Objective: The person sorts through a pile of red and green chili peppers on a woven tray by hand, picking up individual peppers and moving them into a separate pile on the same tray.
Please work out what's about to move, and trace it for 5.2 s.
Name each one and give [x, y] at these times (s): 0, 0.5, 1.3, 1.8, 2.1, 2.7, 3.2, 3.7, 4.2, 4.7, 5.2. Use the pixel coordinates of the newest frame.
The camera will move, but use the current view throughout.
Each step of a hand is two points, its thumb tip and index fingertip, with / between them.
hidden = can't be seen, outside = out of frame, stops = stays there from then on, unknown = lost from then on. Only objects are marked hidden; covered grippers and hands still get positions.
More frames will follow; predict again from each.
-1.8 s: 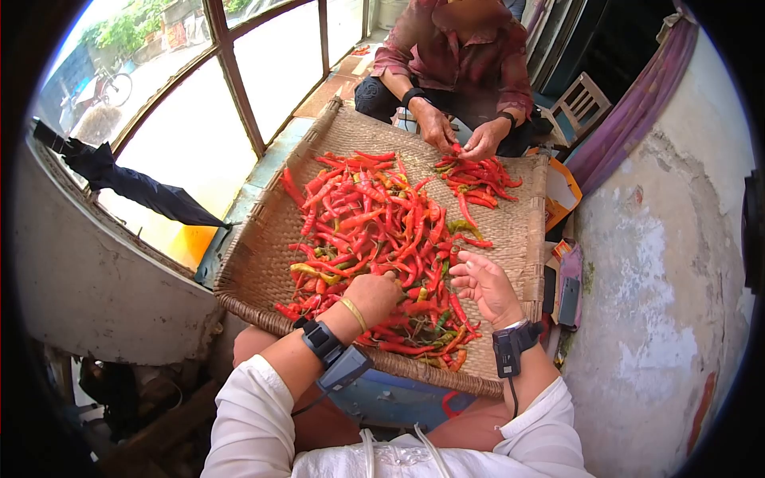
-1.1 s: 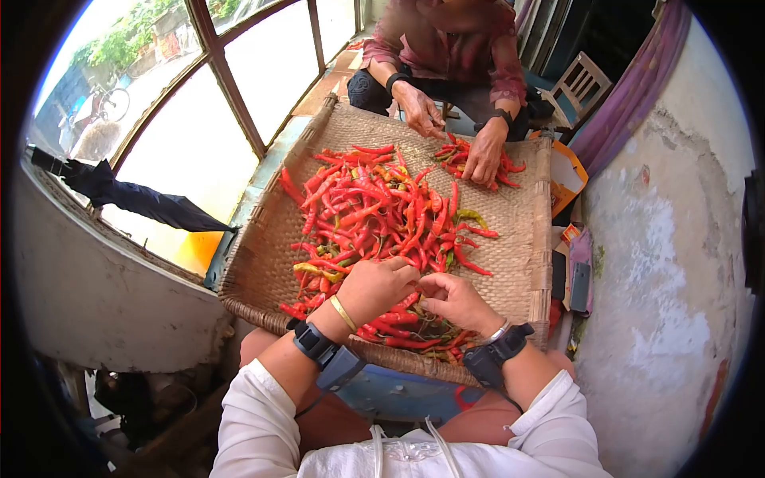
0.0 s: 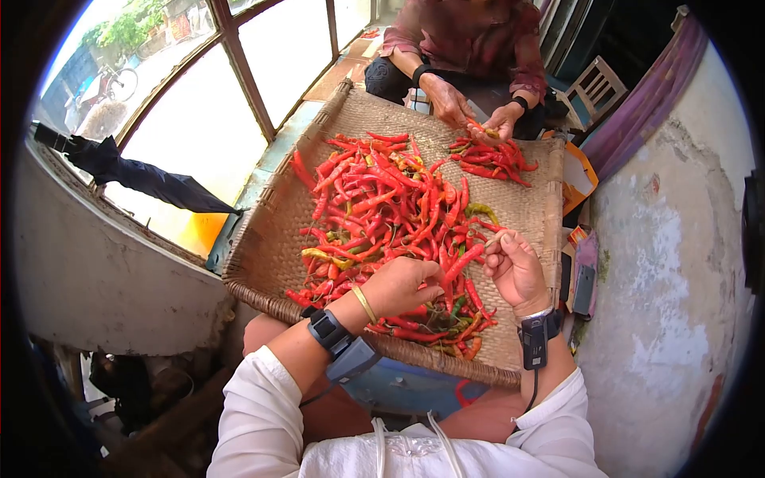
red chili pepper: [463, 263] [499, 226] hidden hidden hidden hidden hidden hidden hidden hidden hidden
red chili pepper: hidden hidden hidden hidden hidden [429, 254] [432, 270] [500, 204] stops
red chili pepper: hidden hidden hidden hidden hidden hidden hidden [428, 274] [429, 278] [506, 215] hidden
left hand: [439, 292]/[437, 283] [374, 269]/[371, 248] [441, 275]/[445, 264] [420, 292]/[415, 278] [423, 310]/[416, 299] [425, 273]/[423, 265] [419, 248]/[417, 244] [418, 287]/[420, 261] [418, 295]/[413, 286] [417, 295]/[412, 291] [425, 295]/[428, 285]
right hand: [506, 240]/[498, 243] [495, 241]/[486, 231] [428, 302]/[421, 285] [507, 237]/[497, 236] [445, 279]/[437, 273] [459, 264]/[444, 260] [438, 286]/[427, 287] [483, 247]/[472, 242] [441, 276]/[436, 282] [518, 225]/[508, 217] [441, 298]/[437, 288]

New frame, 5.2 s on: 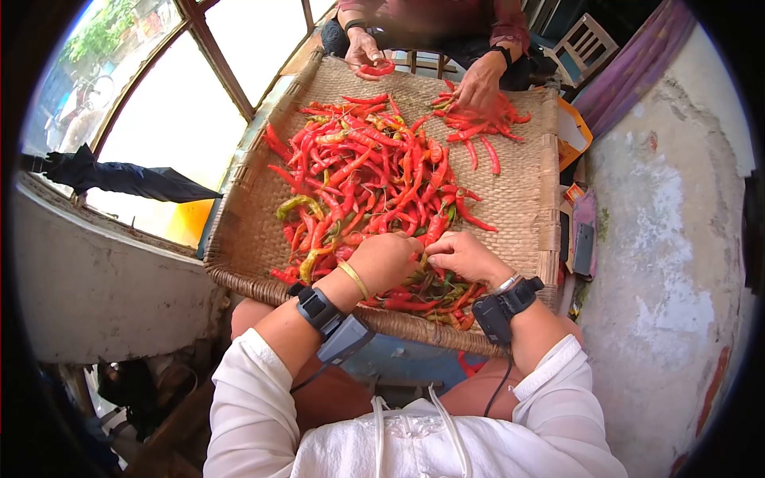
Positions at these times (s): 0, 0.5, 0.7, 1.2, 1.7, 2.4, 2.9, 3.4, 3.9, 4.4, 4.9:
red chili pepper: hidden [427, 237] [485, 169] [463, 166] stops
orange-red chili pepper: hidden hidden hidden hidden [412, 226] [444, 236] [473, 149] [473, 149] [473, 149] hidden hidden
thin green chili pepper: hidden hidden hidden hidden hidden hidden [414, 258] [465, 175] stops
left hand: [414, 262]/[416, 251] [415, 235]/[419, 230] [390, 228]/[386, 221] [353, 240]/[356, 229] [388, 246]/[393, 243] [397, 260]/[405, 245] [413, 258]/[416, 249] [393, 278]/[394, 269] [416, 257]/[414, 251] [385, 289]/[386, 281] [395, 276]/[399, 265]
right hand: [431, 265]/[427, 254] [446, 244]/[437, 238] [493, 191]/[491, 167] [440, 240]/[435, 232] [428, 252]/[420, 244] [465, 216]/[458, 220] [434, 245]/[424, 239] [477, 206]/[470, 194] [425, 268]/[422, 264] [461, 243]/[464, 226] [456, 251]/[465, 239]

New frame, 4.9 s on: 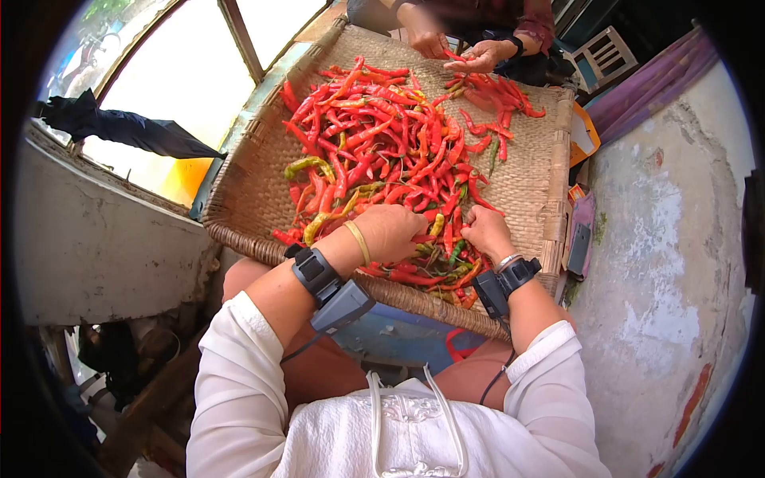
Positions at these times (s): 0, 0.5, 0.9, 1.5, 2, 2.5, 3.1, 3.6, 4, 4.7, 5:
red chili pepper: hidden [431, 215] [473, 210] [508, 153] hidden hidden hidden hidden hidden hidden hidden
red chili pepper: hidden hidden hidden [419, 211] [508, 156] [498, 152] stops
long red chili pepper: hidden hidden hidden hidden hidden [379, 211] [449, 213] [530, 132] [517, 132] stops
red chili pepper: hidden hidden hidden hidden hidden hidden hidden [424, 222] [421, 226] [452, 231] [455, 220]
left hand: [406, 246]/[410, 236] [437, 230]/[431, 228] [444, 238]/[441, 228] [415, 163]/[434, 182] [413, 188]/[404, 179] [354, 223]/[353, 197] [424, 245]/[430, 224] [419, 216]/[411, 206] [413, 243]/[398, 232] [438, 217]/[448, 202] [449, 237]/[439, 231]
right hand: [463, 230]/[472, 220] [470, 217]/[478, 209] [467, 212]/[459, 218] [461, 202]/[451, 197] [511, 171]/[492, 169] [470, 197]/[484, 174] [465, 216]/[470, 219] [551, 165]/[541, 162] [441, 228]/[430, 212] [462, 218]/[458, 214] [455, 228]/[453, 217]

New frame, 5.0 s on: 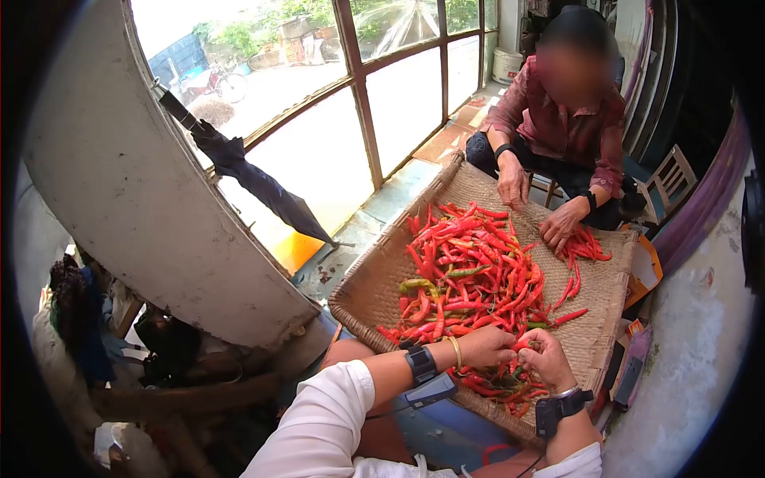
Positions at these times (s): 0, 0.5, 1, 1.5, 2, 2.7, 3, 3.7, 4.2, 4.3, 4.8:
red chili pepper: hidden hidden [510, 323] [516, 327] [568, 297] [568, 297] hidden hidden hidden hidden hidden
red chili pepper: hidden hidden hidden hidden hidden hidden hidden [504, 340] [514, 344] [521, 349] hidden
left hand: [514, 357]/[508, 352] [487, 315]/[484, 297] [509, 328]/[511, 314] [496, 291]/[500, 304] [482, 341]/[482, 333] [504, 340]/[518, 324] [486, 337]/[491, 322] [491, 348]/[502, 336] [506, 346]/[508, 338] [509, 350]/[510, 348] [495, 355]/[497, 353]
right hand: [520, 350]/[521, 343] [576, 319]/[569, 318] [514, 348]/[513, 335] [537, 336]/[534, 336] [555, 322]/[550, 313] [514, 348]/[512, 343] [564, 318]/[562, 307] [503, 350]/[507, 335] [517, 347]/[515, 340] [530, 342]/[528, 335] [515, 348]/[515, 338]

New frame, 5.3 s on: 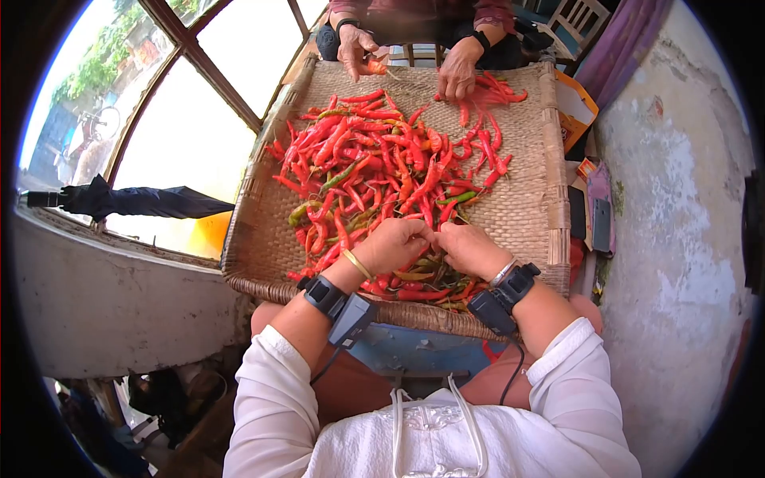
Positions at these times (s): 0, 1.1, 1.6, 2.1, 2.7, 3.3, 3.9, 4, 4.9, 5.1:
yellow-orange chili pepper: hidden [443, 249] [448, 242] [484, 155] hidden hidden hidden hidden hidden hidden
yellow-green chili pepper: hidden hidden hidden [436, 237] [428, 255] [476, 193] [488, 186] [488, 188] [474, 204] [483, 154]
large red chili pepper: hidden hidden hidden hidden hidden hidden [444, 237] [442, 235] [423, 235] [433, 239]
left hand: [421, 246]/[429, 240] [408, 283]/[411, 273] [450, 252]/[451, 244] [451, 240]/[446, 237] [395, 192]/[420, 201] [456, 247]/[456, 251] [445, 242]/[441, 251] [439, 239]/[436, 248] [420, 238]/[419, 237] [427, 244]/[426, 248]
right hand: [450, 256]/[442, 247] [471, 262]/[463, 241] [468, 259]/[466, 259] [542, 157]/[527, 144] [437, 287]/[427, 278] [475, 217]/[467, 216] [481, 202]/[478, 209] [478, 206]/[476, 213] [479, 224]/[479, 225] [508, 174]/[510, 158]

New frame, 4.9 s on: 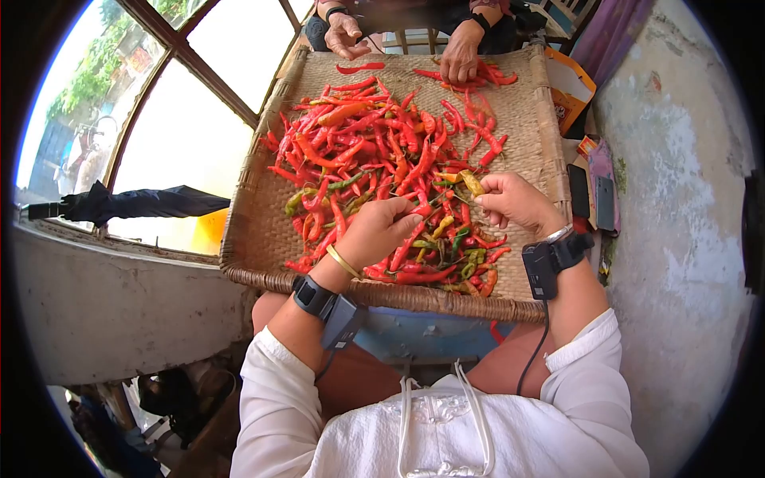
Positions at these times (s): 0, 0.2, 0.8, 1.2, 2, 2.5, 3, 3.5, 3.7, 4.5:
yellow-green chili pepper: [470, 182] [475, 131] [469, 143] [469, 143] [469, 143] [469, 143] [469, 143] hidden hidden hidden
large red chili pepper: [418, 215] [429, 219] [451, 203] hidden hidden hidden hidden hidden hidden hidden
dark green chili pepper: hidden hidden [457, 239] [457, 239] [469, 219] [463, 178] [455, 140] [455, 140] [455, 140] hidden
light green chili pepper: hidden hidden hidden hidden hidden [437, 228] [481, 133] [481, 133] [481, 133] hidden
red chili pepper: hidden hidden hidden hidden hidden hidden hidden [434, 224] [455, 226] [484, 147]
left hand: [416, 219]/[415, 218] [423, 225]/[422, 229] [432, 231]/[428, 230] [425, 257]/[434, 248] [433, 244]/[427, 240] [428, 197]/[428, 200] [427, 241]/[422, 224] [428, 250]/[429, 245] [438, 251]/[449, 238] [422, 254]/[426, 250]
right hand: [476, 202]/[476, 203] [502, 149]/[504, 134] [480, 181]/[476, 178] [462, 234]/[447, 215] [467, 202]/[461, 194] [459, 194]/[451, 192] [501, 151]/[488, 146] [450, 209]/[450, 219] [449, 209]/[451, 220] [457, 270]/[446, 252]

